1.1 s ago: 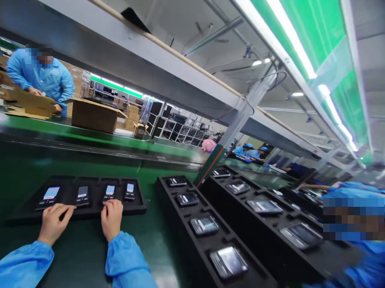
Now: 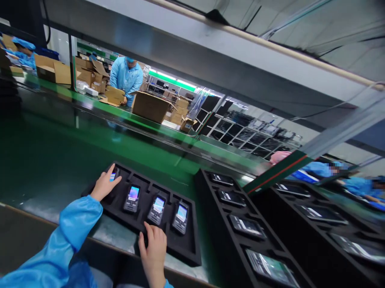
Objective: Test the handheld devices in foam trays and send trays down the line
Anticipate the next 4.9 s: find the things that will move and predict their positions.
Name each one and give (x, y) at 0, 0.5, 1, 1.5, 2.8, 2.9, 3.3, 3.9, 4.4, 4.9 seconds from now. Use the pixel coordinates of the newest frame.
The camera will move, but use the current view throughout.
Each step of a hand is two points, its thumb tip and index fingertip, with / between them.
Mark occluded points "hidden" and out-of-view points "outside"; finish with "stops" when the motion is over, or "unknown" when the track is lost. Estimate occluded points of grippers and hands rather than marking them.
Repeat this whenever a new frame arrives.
black handheld device with keypad: (112, 176) (127, 201) (129, 198) (128, 202) (133, 221) (133, 221) (134, 221) (136, 221) (137, 219) hidden
left hand: (121, 178)/(116, 167) (134, 188)/(131, 181) (134, 193)/(130, 183) (134, 193)/(132, 183) unknown
right hand: (144, 234)/(143, 223) (143, 220)/(143, 212) (128, 216)/(123, 210) (128, 216)/(128, 206) (129, 249)/(137, 218) (129, 249)/(136, 218) (130, 249)/(136, 219) (131, 245)/(138, 217) (135, 239)/(139, 218) (151, 224)/(148, 216)

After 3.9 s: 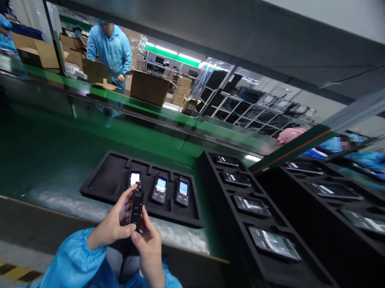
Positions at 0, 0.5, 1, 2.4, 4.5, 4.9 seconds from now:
black handheld device with keypad: (137, 209) (138, 206) hidden (111, 174) stops
black handheld device with keypad: (135, 180) (135, 180) (135, 180) (137, 208) stops
left hand: (136, 224)/(135, 185) (134, 211)/(134, 183) unknown
right hand: (133, 231)/(139, 204) (136, 225)/(141, 204) (154, 210)/(151, 201) (138, 227)/(136, 226) (140, 228)/(140, 205) (142, 222)/(139, 206)

